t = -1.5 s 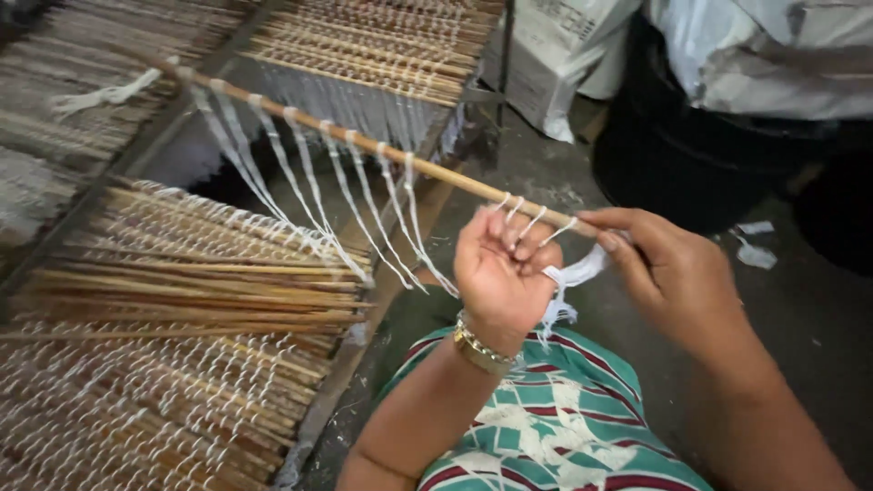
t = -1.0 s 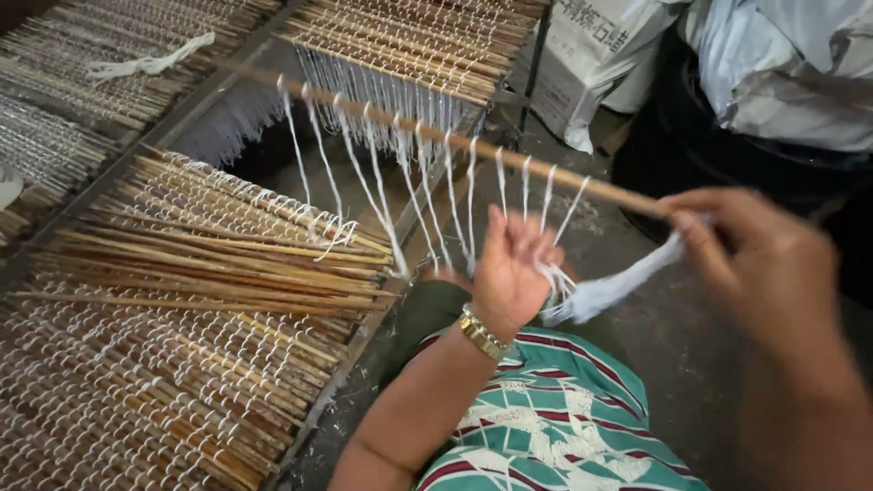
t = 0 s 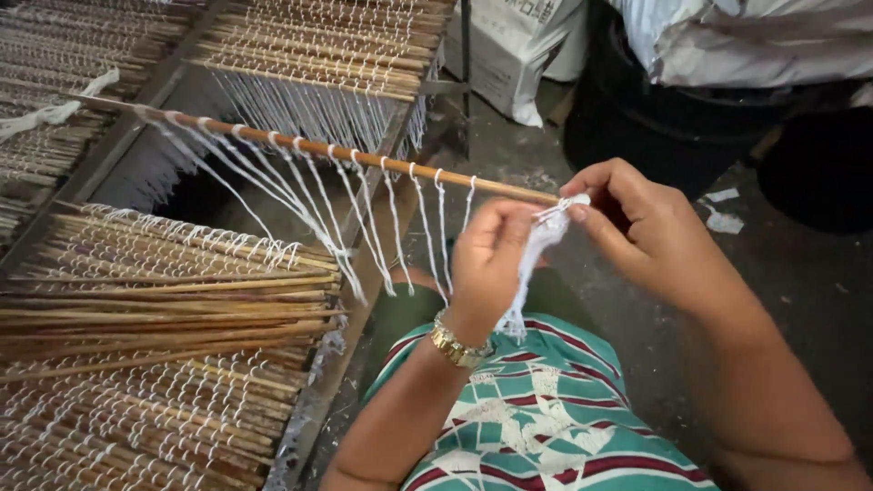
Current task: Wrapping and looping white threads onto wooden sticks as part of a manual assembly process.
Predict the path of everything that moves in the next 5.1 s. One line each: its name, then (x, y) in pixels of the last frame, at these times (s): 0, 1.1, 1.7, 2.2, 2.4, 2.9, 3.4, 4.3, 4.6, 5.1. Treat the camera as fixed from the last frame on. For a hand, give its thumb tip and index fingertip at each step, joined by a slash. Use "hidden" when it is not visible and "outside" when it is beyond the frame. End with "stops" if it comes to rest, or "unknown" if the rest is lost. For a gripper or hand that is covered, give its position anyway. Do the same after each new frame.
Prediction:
reddish-brown wooden stick with white thread loops: (348, 154) (311, 155) (261, 189) (195, 194) (208, 184) (232, 164) (224, 190) outside (261, 20) (287, 73)
bundle of white threads: (535, 252) (539, 264) (557, 257) (650, 276) (581, 308) (543, 318) (543, 318) (543, 318) (543, 318) hidden
left hand: (527, 214)/(540, 218) (525, 232)/(538, 230) (420, 208)/(442, 205) (342, 206)/(371, 197) (382, 201)/(404, 193) (487, 219)/(503, 196) (425, 217)/(442, 194) (467, 295)/(474, 306) stops
right hand: (576, 213)/(569, 198) (553, 232)/(556, 207) (634, 234)/(620, 219) (565, 300)/(554, 297) (496, 333)/(487, 316) (499, 213)/(481, 195) (497, 209)/(509, 200) outside outside (392, 94)/(385, 92)

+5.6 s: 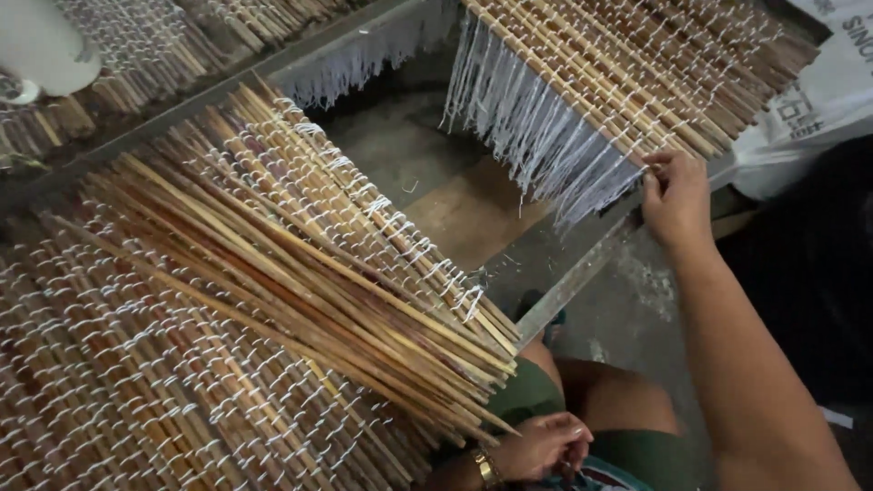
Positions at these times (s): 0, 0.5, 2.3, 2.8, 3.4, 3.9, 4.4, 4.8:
bundle of white threads: hidden hidden outside (677, 485) outside outside outside outside
light tan wooden stick: hidden hidden hidden hidden outside outside (677, 453) (691, 468)
left hand: (581, 427)/(587, 437) (584, 430)/(589, 440) (609, 488)/(602, 474) (615, 446)/(620, 444) outside/(679, 480) outside outside outside
right hand: (656, 174)/(650, 166) (633, 190)/(638, 174) unknown

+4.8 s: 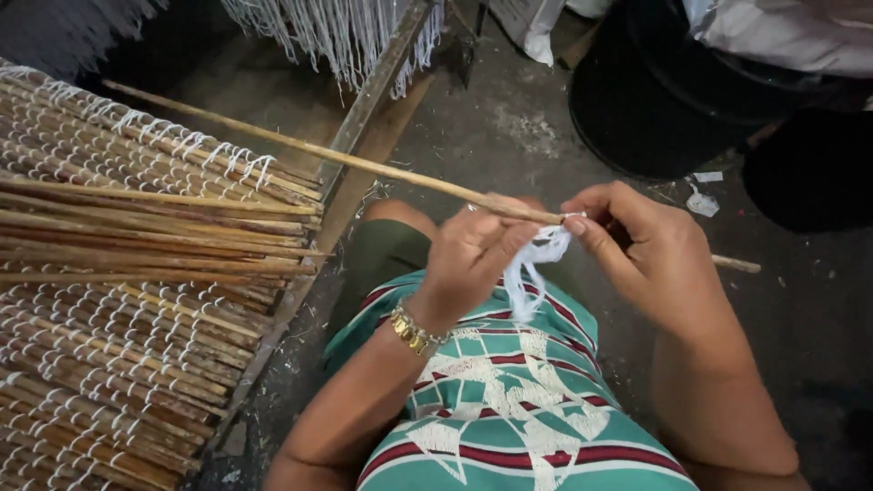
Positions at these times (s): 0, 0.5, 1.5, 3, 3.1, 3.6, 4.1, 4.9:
light tan wooden stick: (436, 184) (497, 219) (422, 176) (417, 182) (421, 183) (447, 209) (410, 196) (399, 194)
left hand: (530, 227)/(550, 218) (557, 264)/(557, 235) (549, 261)/(545, 241) (538, 248)/(537, 238) (532, 246)/(539, 236) (479, 231)/(492, 236) (539, 267)/(534, 262) (534, 275)/(531, 263)
right hand: (573, 224)/(569, 214) (585, 238)/(576, 229) (579, 230)/(558, 222) (571, 226)/(562, 214) (539, 250)/(562, 215) (563, 228)/(586, 203) (544, 241)/(555, 234) (541, 242)/(546, 231)

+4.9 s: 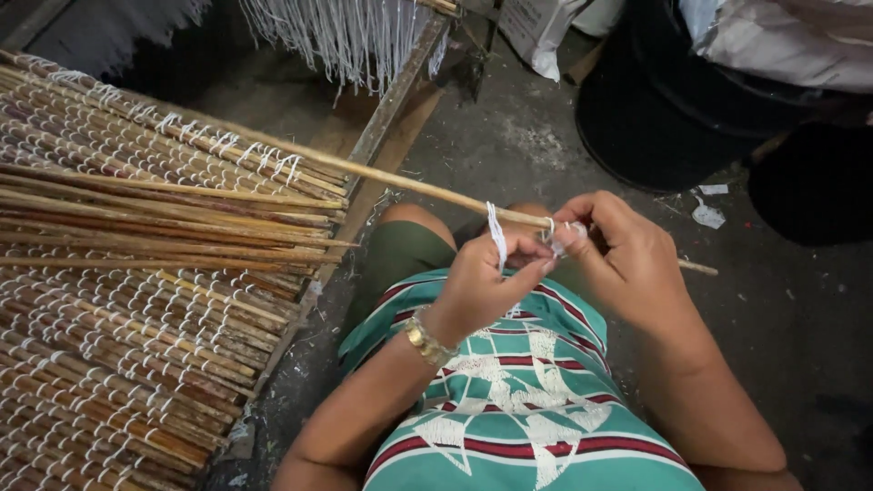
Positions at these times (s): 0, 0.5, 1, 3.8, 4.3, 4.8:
bundle of white threads: (562, 241) (555, 258) (572, 255) hidden hidden (648, 206)
light tan wooden stick: (423, 188) (497, 206) (493, 185) hidden hidden (624, 136)
left hand: (550, 265)/(547, 255) (481, 223)/(491, 228) (469, 206)/(464, 199) (528, 301)/(524, 307) (527, 332)/(523, 337) (582, 284)/(573, 263)
right hand: (557, 233)/(562, 224) (588, 218)/(595, 216) (600, 212)/(600, 212) unknown

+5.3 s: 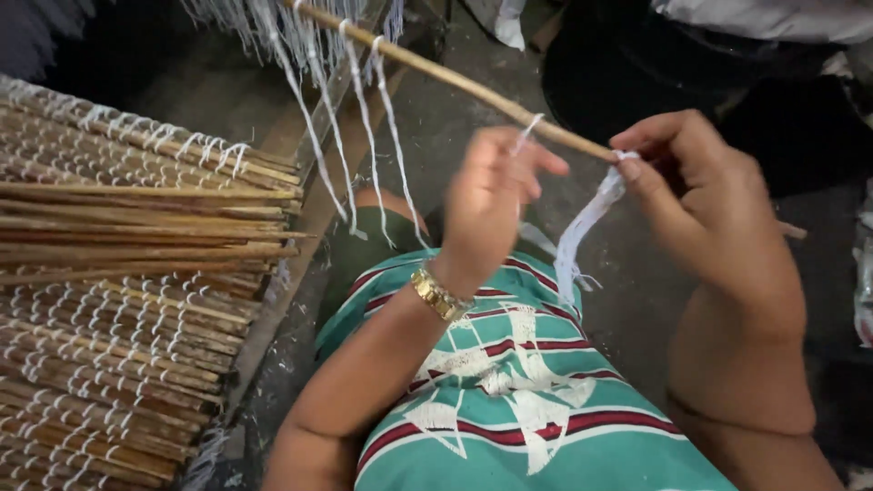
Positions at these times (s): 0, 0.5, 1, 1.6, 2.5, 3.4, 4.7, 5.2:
bundle of white threads: (584, 225) (553, 203) (557, 206) (538, 196) (551, 201) (545, 199) (574, 208) (587, 198)
light tan wooden stick: (511, 109) (476, 101) (446, 103) (471, 107) (481, 131) (523, 96) (403, 79) (359, 39)
left hand: (550, 167)/(547, 152) (503, 142)/(521, 150) (554, 176)/(557, 171) (495, 151)/(517, 158) (470, 146)/(490, 134) (404, 136)/(429, 163) (527, 118)/(550, 108) (584, 168)/(608, 172)
right hand: (624, 164)/(620, 147) (604, 168)/(606, 146) (586, 167)/(586, 149) (581, 169)/(584, 145) (592, 166)/(572, 149) (613, 131)/(603, 108) (635, 167)/(623, 154) (636, 166)/(630, 141)

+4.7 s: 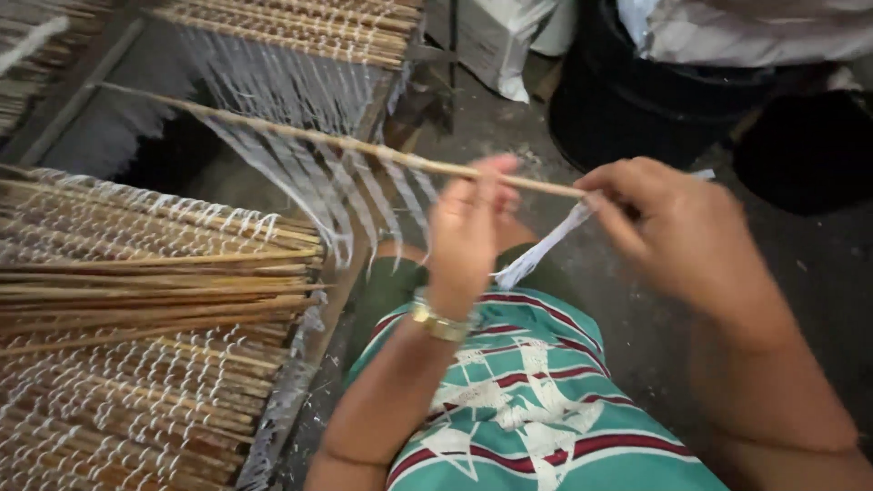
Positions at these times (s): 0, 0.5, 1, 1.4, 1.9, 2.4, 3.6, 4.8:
bundle of white threads: (546, 245) (554, 236) (525, 238) (536, 237) (519, 243) (526, 242) (533, 242) (518, 266)
light tan wooden stick: (389, 155) (351, 131) (323, 139) (306, 127) (307, 135) (287, 133) (319, 136) (298, 155)
left hand: (493, 174)/(516, 163) (544, 211)/(571, 212) (513, 209)/(522, 204) (521, 225)/(521, 212) (468, 203)/(486, 207) (516, 215)/(529, 218) (497, 230)/(501, 215) (431, 208)/(466, 224)
right hand: (591, 205)/(581, 195) (588, 205)/(584, 184) (567, 218)/(569, 198) (577, 196)/(559, 196) (557, 209)/(563, 188) (557, 218)/(559, 194) (566, 217)/(571, 195) (569, 209)/(561, 205)

